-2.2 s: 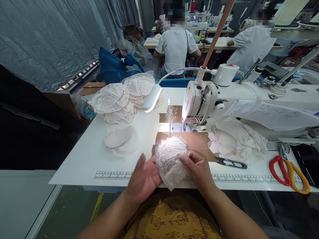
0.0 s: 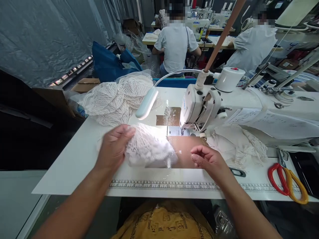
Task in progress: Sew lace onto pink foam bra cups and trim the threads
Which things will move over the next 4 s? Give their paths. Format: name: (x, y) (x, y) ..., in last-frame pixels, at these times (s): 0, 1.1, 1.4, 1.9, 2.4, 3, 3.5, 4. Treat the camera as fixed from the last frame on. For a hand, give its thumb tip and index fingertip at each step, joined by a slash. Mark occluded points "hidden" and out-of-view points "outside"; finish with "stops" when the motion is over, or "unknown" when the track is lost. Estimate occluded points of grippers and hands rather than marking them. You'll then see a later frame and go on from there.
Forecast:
lace-covered pink bra cup: (150, 146) (169, 136) (169, 134) (169, 132) (172, 154) (172, 159) (168, 151) (168, 145)
left hand: (138, 131)/(136, 136) (181, 139)/(183, 139) (181, 138)/(182, 138) (177, 134)/(181, 129) (170, 160)/(183, 162) (178, 146)/(182, 139) (173, 140)/(182, 134) (177, 146)/(173, 151)
right hand: (191, 156)/(190, 155) (191, 144)/(182, 139) (191, 144)/(181, 137) (192, 147)/(181, 139) (191, 147)/(182, 143) (190, 146)/(183, 142) (190, 144)/(182, 138) (194, 146)/(186, 142)

